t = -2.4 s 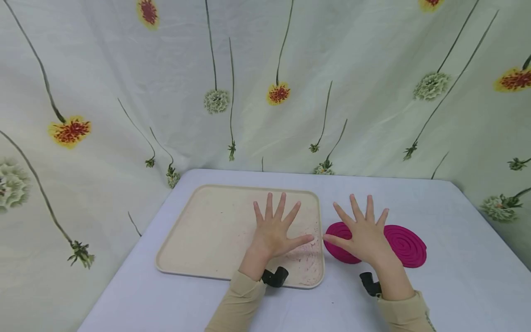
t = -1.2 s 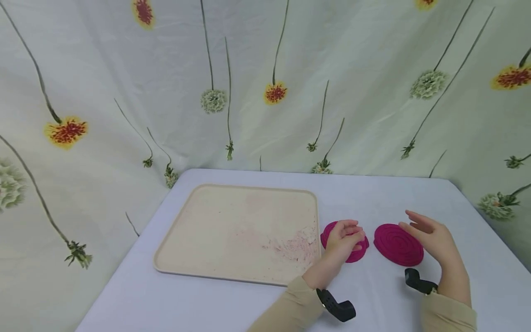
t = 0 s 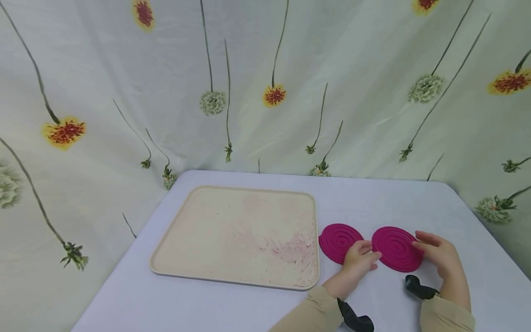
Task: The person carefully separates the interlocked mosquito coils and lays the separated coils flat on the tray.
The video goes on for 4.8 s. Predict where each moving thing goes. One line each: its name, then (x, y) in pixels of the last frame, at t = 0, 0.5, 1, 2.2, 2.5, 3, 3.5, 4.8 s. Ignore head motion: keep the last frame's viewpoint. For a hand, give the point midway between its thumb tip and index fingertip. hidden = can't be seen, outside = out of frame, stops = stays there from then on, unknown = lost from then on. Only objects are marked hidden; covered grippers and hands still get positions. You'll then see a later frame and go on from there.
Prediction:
magenta spiral mosquito coil: (397, 249) (396, 243) (349, 217) (325, 205) (323, 208) (321, 213) (321, 218) (324, 223)
magenta spiral mosquito coil: (397, 249) (396, 243) (349, 217) (325, 205) (323, 208) (322, 213) (323, 218) (326, 223)
left hand: (367, 247) (363, 244) (318, 218) (294, 203) (305, 210) (305, 210) (307, 215) (310, 214)
right hand: (404, 236) (397, 229) (355, 209) (328, 208) (319, 209) (314, 211) (315, 214) (319, 215)

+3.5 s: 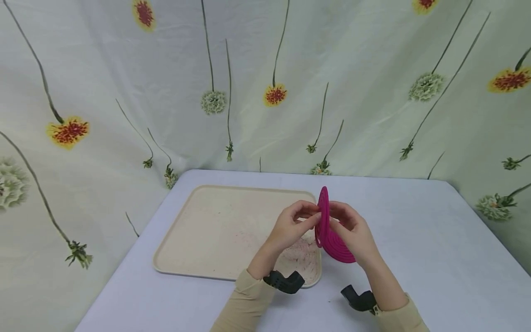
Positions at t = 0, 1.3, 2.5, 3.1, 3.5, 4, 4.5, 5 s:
magenta spiral mosquito coil: (322, 216) (325, 221) (319, 221) (315, 232) (310, 244) (310, 241) (320, 217) (316, 244)
magenta spiral mosquito coil: (324, 216) (327, 221) (335, 220) (342, 229) (341, 243) (345, 236) (340, 214) (337, 246)
left hand: (309, 213) (311, 212) (304, 205) (301, 214) (297, 222) (299, 227) (301, 201) (301, 229)
right hand: (316, 212) (320, 213) (326, 210) (333, 218) (334, 239) (335, 234) (333, 211) (333, 235)

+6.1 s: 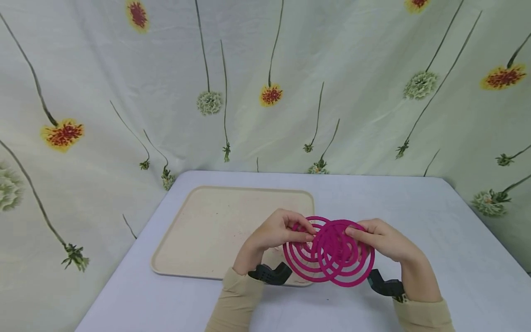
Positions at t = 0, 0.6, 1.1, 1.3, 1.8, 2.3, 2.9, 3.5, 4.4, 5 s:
magenta spiral mosquito coil: (313, 249) (318, 230) (313, 241) (314, 239) (316, 215) (326, 227) (312, 206) (315, 226) (313, 201) (310, 252)
magenta spiral mosquito coil: (345, 253) (342, 232) (345, 245) (346, 244) (346, 217) (350, 222) (338, 206) (342, 223) (337, 201) (332, 252)
left hand: (302, 233) (302, 217) (302, 226) (302, 224) (298, 203) (305, 227) (294, 207) (294, 222) (293, 200) (292, 238)
right hand: (336, 236) (335, 219) (335, 230) (335, 229) (341, 207) (346, 214) (336, 210) (336, 224) (335, 204) (325, 242)

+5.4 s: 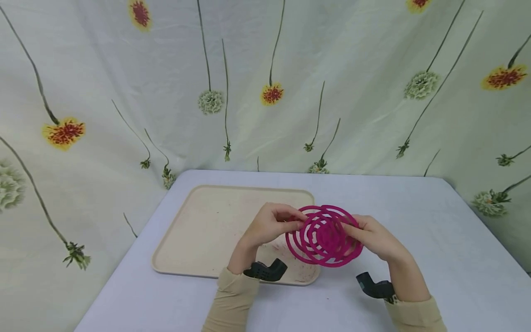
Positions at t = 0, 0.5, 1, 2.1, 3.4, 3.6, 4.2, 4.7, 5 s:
magenta spiral mosquito coil: (314, 235) (313, 231) (307, 212) (308, 211) (307, 207) (306, 199) (310, 214) (313, 198) (303, 226)
magenta spiral mosquito coil: (335, 236) (334, 232) (334, 214) (335, 218) (335, 214) (339, 207) (339, 233) (343, 205) (338, 224)
left hand: (294, 221) (292, 216) (284, 201) (288, 203) (291, 201) (289, 198) (295, 210) (290, 199) (287, 205)
right hand: (327, 230) (326, 224) (329, 210) (329, 212) (330, 208) (334, 202) (333, 227) (338, 204) (329, 218)

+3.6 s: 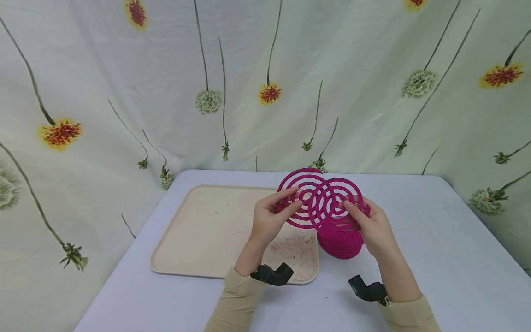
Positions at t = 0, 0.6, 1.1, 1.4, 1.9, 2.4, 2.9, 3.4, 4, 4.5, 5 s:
magenta spiral mosquito coil: (304, 198) (309, 214) (312, 197) (301, 225) (303, 216) (302, 224) (301, 238) (307, 205) (307, 230) (311, 207) (308, 229)
magenta spiral mosquito coil: (337, 206) (338, 232) (342, 204) (336, 223) (337, 212) (331, 212) (333, 229) (335, 195) (335, 226) (340, 202) (335, 218)
left hand: (287, 197) (293, 209) (288, 199) (286, 204) (288, 204) (288, 206) (289, 222) (289, 199) (293, 218) (291, 202) (290, 224)
right hand: (333, 202) (331, 226) (336, 204) (328, 217) (332, 214) (327, 210) (332, 224) (332, 202) (331, 220) (334, 200) (330, 214)

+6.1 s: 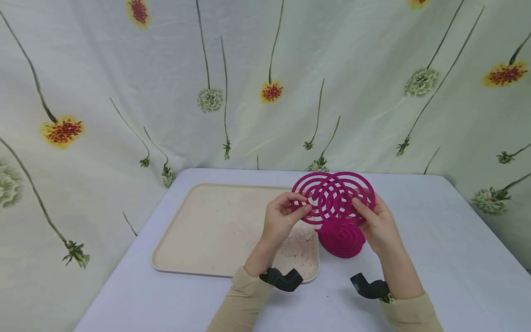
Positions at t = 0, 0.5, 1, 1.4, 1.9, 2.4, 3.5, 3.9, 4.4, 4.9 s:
magenta spiral mosquito coil: (318, 197) (318, 233) (315, 202) (315, 203) (311, 225) (312, 200) (308, 207) (310, 199) (301, 199) (287, 199)
magenta spiral mosquito coil: (348, 199) (345, 232) (346, 209) (347, 211) (338, 234) (341, 204) (340, 207) (342, 201) (342, 207) (329, 201)
left hand: (298, 204) (300, 226) (295, 206) (296, 209) (297, 219) (293, 198) (290, 204) (291, 202) (282, 196) (267, 194)
right hand: (342, 194) (334, 219) (341, 201) (340, 201) (331, 223) (337, 200) (336, 201) (341, 196) (348, 198) (342, 193)

